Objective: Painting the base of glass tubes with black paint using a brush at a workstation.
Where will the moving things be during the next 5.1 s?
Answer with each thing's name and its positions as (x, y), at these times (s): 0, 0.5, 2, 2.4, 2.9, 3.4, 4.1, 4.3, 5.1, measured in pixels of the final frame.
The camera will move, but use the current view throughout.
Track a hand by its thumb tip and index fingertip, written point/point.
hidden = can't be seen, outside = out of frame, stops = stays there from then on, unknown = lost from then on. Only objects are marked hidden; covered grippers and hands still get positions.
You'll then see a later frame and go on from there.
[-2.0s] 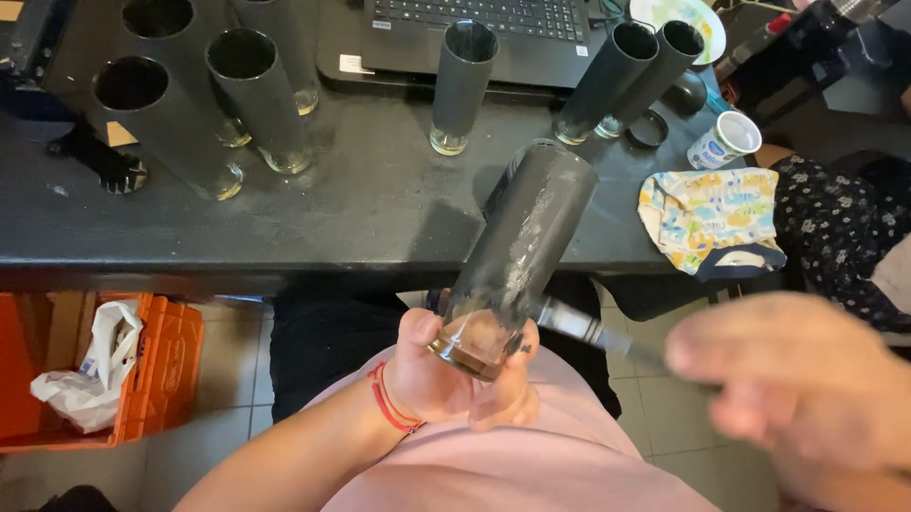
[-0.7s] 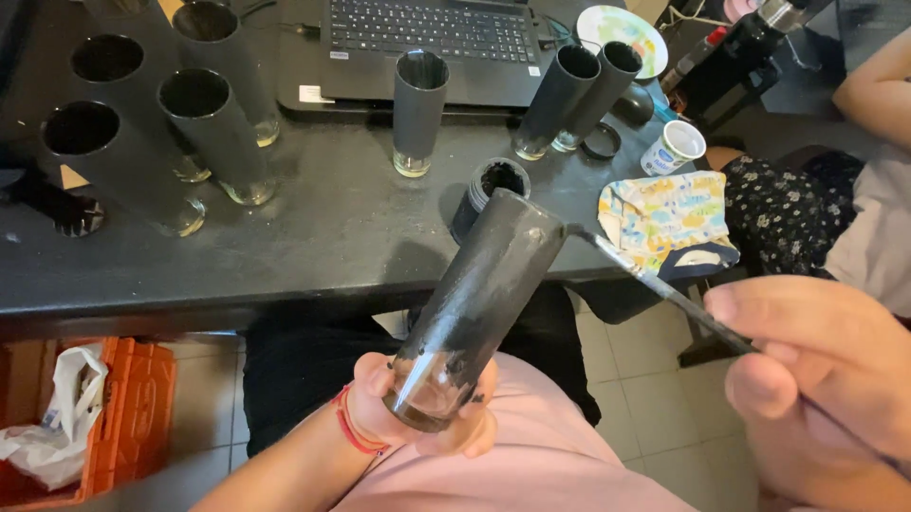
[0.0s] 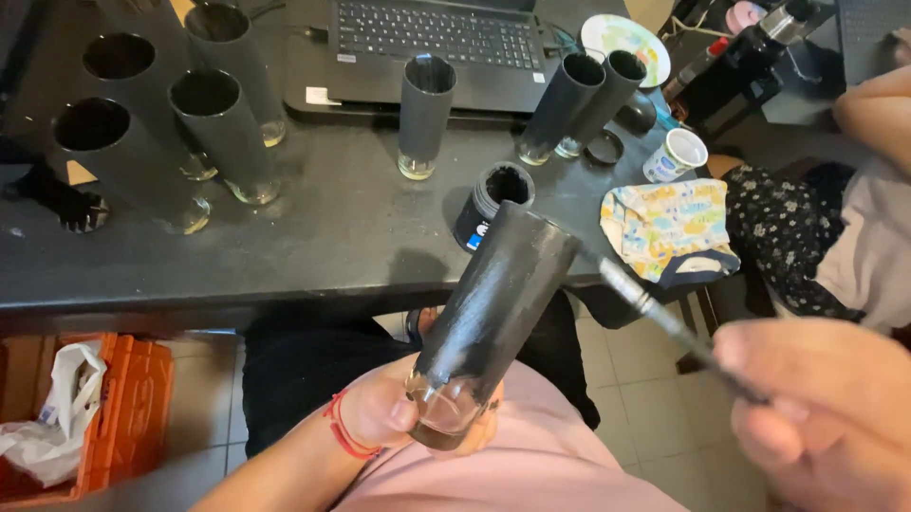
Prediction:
black-painted glass tube: (492, 323) (493, 324) (487, 325) (490, 328) (481, 285) (484, 298) (486, 302) (484, 303) (410, 307)
black-handled paintbrush: (726, 377) (677, 421) (740, 358) (720, 367) (631, 420) (686, 337) (679, 366) (705, 290) (605, 169)
left hand: (414, 418)/(481, 404) (410, 419)/(485, 411) (406, 416)/(493, 403) (418, 419)/(490, 408) (420, 388)/(487, 373) (437, 406)/(465, 388) (448, 407)/(461, 389) (440, 408)/(462, 387) (425, 407)/(436, 377)
right hand: (745, 443)/(729, 366) (718, 470)/(694, 406) (769, 412)/(810, 403) (748, 421)/(771, 408) (677, 451)/(656, 427) (727, 412)/(720, 375) (745, 399)/(711, 382) (738, 317)/(734, 316) (566, 174)/(581, 173)

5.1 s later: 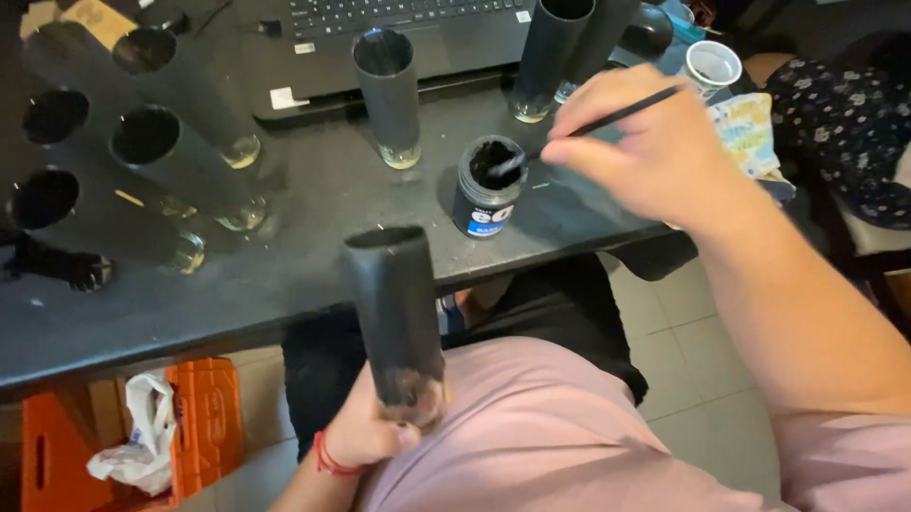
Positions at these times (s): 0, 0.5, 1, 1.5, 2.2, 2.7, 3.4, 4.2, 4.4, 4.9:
black-painted glass tube: (396, 323) (398, 322) (396, 333) (414, 325) (430, 303) (419, 306) (421, 313) (415, 301) (408, 294) (411, 287)
black-handled paintbrush: (587, 129) (514, 142) (555, 107) (682, 113) (615, 235) (609, 361) (656, 288) (635, 378) (624, 425) (632, 393)
left hand: (421, 433)/(438, 389) (418, 415)/(434, 374) (417, 429)/(432, 384) (427, 426)/(445, 378) (380, 409)/(465, 368) (368, 418)/(460, 374) (395, 430)/(457, 379) (401, 423)/(436, 380) (394, 421)/(414, 391) (397, 417)/(446, 387)
right hand: (541, 144)/(558, 141) (483, 165)/(494, 166) (522, 127)/(535, 124) (676, 94)/(703, 101) (627, 250)/(648, 235) (627, 372)/(648, 360) (675, 328)/(701, 314) (640, 413)/(657, 403) (625, 432)/(644, 427) (651, 418)/(676, 407)

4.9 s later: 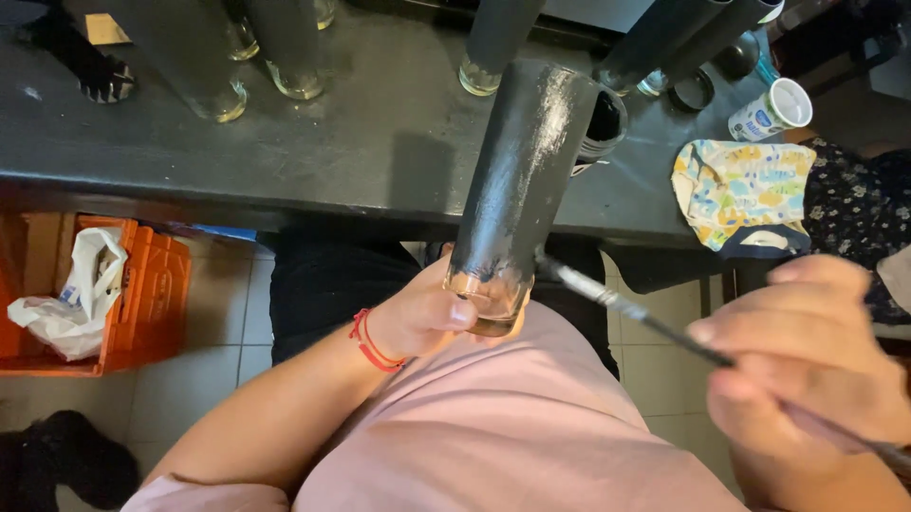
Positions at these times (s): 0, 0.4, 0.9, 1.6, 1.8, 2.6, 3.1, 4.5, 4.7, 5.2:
black-painted glass tube: (518, 196) (520, 196) (519, 195) (530, 202) (526, 204) (532, 210) (535, 199) (560, 180) stops
black-handled paintbrush: (715, 357) (724, 369) (724, 315) (698, 295) (726, 291) (748, 352) (722, 376) (674, 370) (644, 385) (714, 365)
left hand: (475, 319)/(510, 310) (497, 316)/(505, 292) (497, 312)/(493, 294) (501, 319)/(517, 296) (498, 322)/(510, 299) (507, 336)/(495, 311) (527, 327)/(503, 299) (524, 290)/(461, 259) (515, 275)/(456, 255) (506, 268)/(455, 257)
right hand: (737, 381)/(754, 379) (718, 386)/(728, 392) (730, 339)/(765, 331) (697, 311)/(723, 303) (713, 305)/(745, 299) (759, 384)/(753, 350) (706, 397)/(743, 389) (642, 388)/(680, 417) (629, 390)/(674, 410) (667, 339)/(685, 349)

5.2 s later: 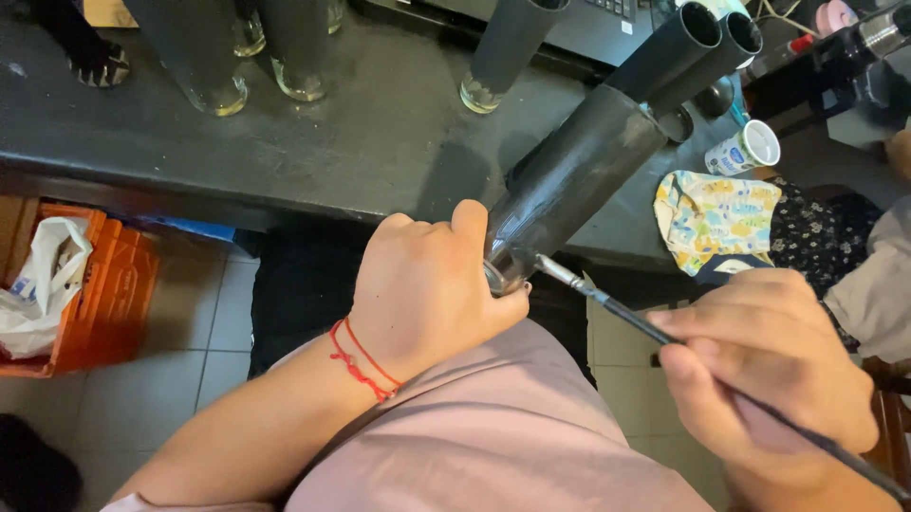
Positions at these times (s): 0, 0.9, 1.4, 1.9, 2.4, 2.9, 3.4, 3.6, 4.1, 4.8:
black-painted glass tube: (572, 191) (576, 199) (566, 195) (558, 185) (379, 138) (433, 117) (495, 103) (504, 105) (512, 118) (532, 133)
black-handled paintbrush: (712, 373) (674, 376) (641, 400) (699, 401) (725, 391) (690, 370) (676, 272) (680, 223) (652, 306) (609, 317)
left hand: (507, 275)/(460, 261) (508, 278)/(459, 265) (514, 290)/(460, 264) (524, 300)/(455, 263) (403, 204)/(340, 143) (409, 193)/(361, 145) (421, 170)/(378, 156) (422, 162)/(378, 161) (418, 178)/(388, 170) (405, 152)/(398, 194)
right hand: (669, 347)/(683, 358) (649, 383)/(688, 395) (631, 408)/(671, 423) (709, 423)/(745, 423) (738, 409)/(764, 407) (680, 381)/(712, 366) (630, 246)/(658, 247) (625, 199)/(645, 210) (608, 273)/(632, 276) (593, 308)/(614, 323)

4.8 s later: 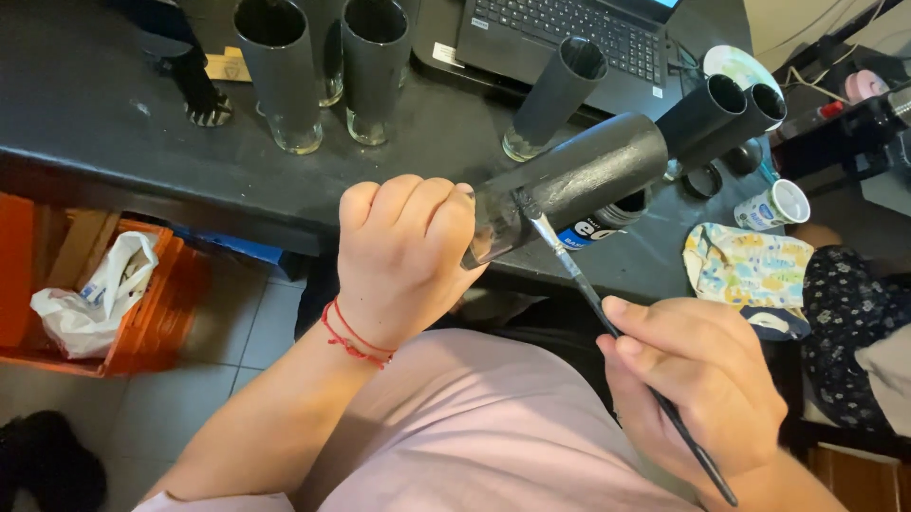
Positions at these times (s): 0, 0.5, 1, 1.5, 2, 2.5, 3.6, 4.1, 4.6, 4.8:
black-painted glass tube: (562, 188) (575, 198) (579, 193) (582, 205) (573, 227) (576, 228) (579, 241) (591, 286) (531, 170) (549, 187)
black-handled paintbrush: (626, 348) (646, 380) (706, 354) (705, 372) (718, 368) (691, 386) (718, 364) (755, 353) (771, 348) (771, 372)
left hand: (454, 199)/(447, 232) (456, 201)/(456, 229) (457, 201)/(455, 231) (465, 196)/(462, 230) (480, 211)/(474, 234) (475, 213)/(476, 234) (494, 231)/(486, 252) (505, 297)/(473, 235) (445, 270)/(540, 317) (440, 264)/(531, 343)
right hand: (612, 341)/(630, 354) (653, 381)/(667, 370) (711, 357)/(731, 358) (706, 372)/(731, 380) (730, 365)/(724, 375) (735, 383)/(712, 374) (734, 304)/(728, 378) unknown

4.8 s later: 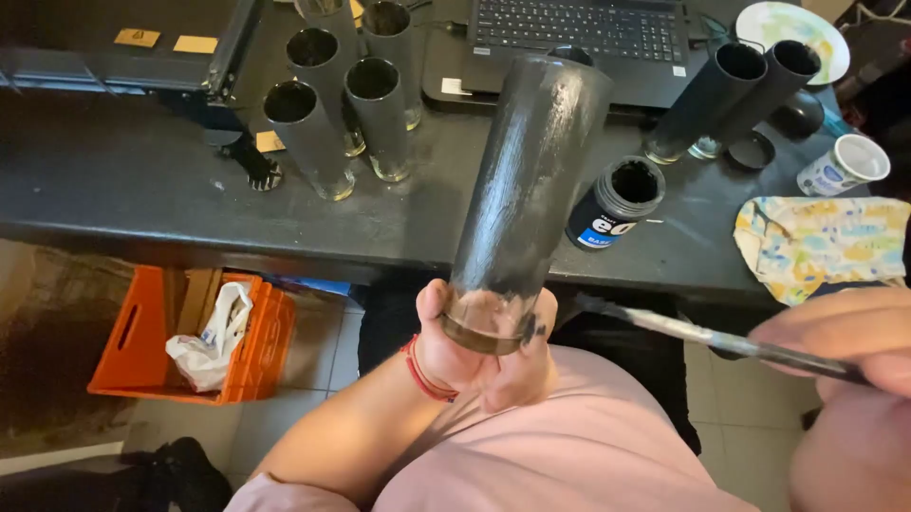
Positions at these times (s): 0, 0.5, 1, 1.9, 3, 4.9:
black-painted glass tube: (524, 203) (539, 199) (556, 221) (559, 214) (556, 257) (473, 232)
black-handled paintbrush: (783, 357) (729, 388) (840, 272) (732, 365) (877, 303) hidden
left hand: (436, 285)/(527, 347) (437, 273)/(522, 357) (447, 279)/(525, 364) (456, 271)/(539, 357) (466, 309)/(540, 373) (511, 338)/(519, 321)
right hand: outside/(855, 362) (821, 459)/(776, 397) outside/(888, 304) (815, 441)/(768, 383) (910, 350)/(866, 308) unknown

